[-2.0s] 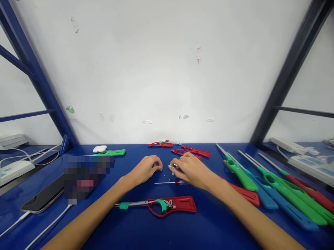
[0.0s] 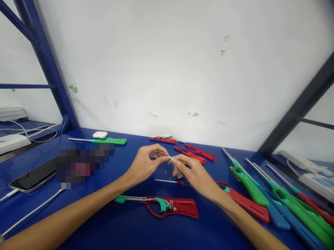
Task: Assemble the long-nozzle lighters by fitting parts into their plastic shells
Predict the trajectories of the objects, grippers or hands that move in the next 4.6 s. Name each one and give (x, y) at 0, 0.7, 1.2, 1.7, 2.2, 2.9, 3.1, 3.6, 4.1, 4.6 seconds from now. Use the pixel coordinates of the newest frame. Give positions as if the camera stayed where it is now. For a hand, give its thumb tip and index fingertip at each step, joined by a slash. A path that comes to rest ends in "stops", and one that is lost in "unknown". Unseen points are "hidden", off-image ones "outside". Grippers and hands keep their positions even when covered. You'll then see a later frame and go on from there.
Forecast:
clear lighter fuel tank: (176, 168) (176, 170) (171, 173) (190, 176) (196, 200) (196, 206) (196, 205) (196, 205) (196, 204) (184, 199)
left hand: (170, 156)/(170, 150) (170, 161)/(170, 152) (171, 168)/(171, 159) (168, 185)/(172, 190) (162, 193)/(164, 205) unknown
right hand: (172, 161)/(168, 166) (172, 162)/(169, 172) (164, 178)/(171, 183) (191, 177)/(188, 183) (204, 205)/(193, 202) (203, 209)/(190, 206) (205, 208)/(190, 207) (205, 206)/(189, 205) (203, 204)/(188, 203) (194, 200)/(182, 202)

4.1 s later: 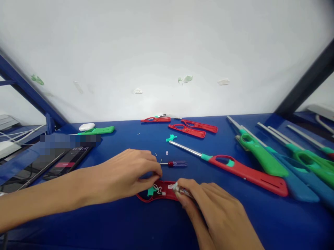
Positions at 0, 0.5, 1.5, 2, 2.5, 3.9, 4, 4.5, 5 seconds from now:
red long-nozzle lighter body with green trigger: (158, 191) (157, 194) (154, 201) (153, 202) (153, 202) (147, 202) (148, 202) stops
clear lighter fuel tank: (182, 190) (170, 184) (166, 190) (163, 190) (164, 190) (164, 193) stops
left hand: (154, 179)/(157, 186) (153, 181)/(161, 184) (147, 186)/(158, 194) (147, 189)/(156, 197) (150, 188)/(157, 194) (109, 195)/(125, 203) (111, 196)/(125, 204) (108, 196)/(127, 204) (108, 197)/(131, 202)
right hand: (188, 191)/(175, 188) (180, 185)/(169, 186) (172, 190)/(162, 189) (169, 188)/(162, 188) (168, 189)/(163, 189) (169, 189)/(168, 188) (169, 188)/(167, 189) (171, 191)/(169, 190) (168, 192)/(168, 190)

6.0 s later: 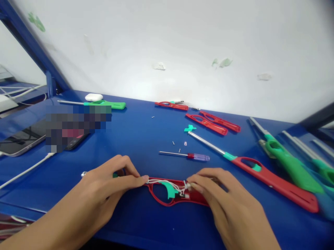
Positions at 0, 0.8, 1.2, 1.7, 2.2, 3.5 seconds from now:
clear lighter fuel tank: (190, 186) (190, 189) (199, 189) (199, 189) (201, 191) (202, 190)
left hand: (127, 173)/(150, 186) (122, 177)/(152, 182) (128, 178)/(151, 183) (124, 183)/(151, 179) (136, 189)/(163, 183) (151, 180)/(162, 190)
right hand: (203, 184)/(188, 181) (205, 187)/(187, 186) (200, 206)/(185, 190) (202, 211)/(186, 190) (204, 217)/(194, 193) (208, 130)/(209, 127)

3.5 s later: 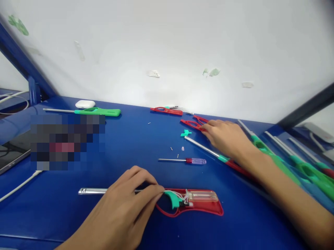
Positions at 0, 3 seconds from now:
red long-nozzle lighter body with green trigger: (175, 200) (169, 206)
red plastic shell half: (197, 126) (179, 207)
left hand: (153, 190)/(164, 199) (140, 193)/(156, 193)

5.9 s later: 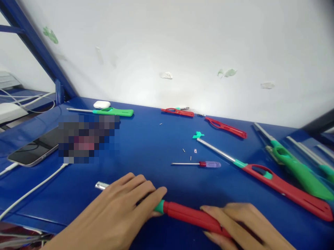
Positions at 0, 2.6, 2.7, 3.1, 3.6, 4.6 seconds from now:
red long-nozzle lighter body with green trigger: (180, 212) (173, 196) (173, 196) (173, 196) (174, 194) (175, 190)
red plastic shell half: (192, 215) (185, 197) (185, 197) (185, 197) (185, 195) (185, 191)
small screwdriver with purple and red handle: (200, 164) (201, 153) (207, 152) (232, 172) (249, 197) (218, 196)

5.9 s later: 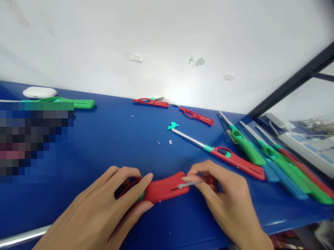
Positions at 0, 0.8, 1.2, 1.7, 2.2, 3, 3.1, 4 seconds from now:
small screwdriver with purple and red handle: (204, 181) (197, 175) (202, 180) (203, 193) (200, 210) (201, 215) (203, 211) (212, 210)
right hand: (187, 174)/(187, 180) (181, 171)/(186, 178) (186, 172)/(188, 178) (184, 178)/(185, 185) (188, 188)/(191, 204) (188, 190)/(184, 197) (189, 190)/(185, 197) (190, 186)/(182, 180)

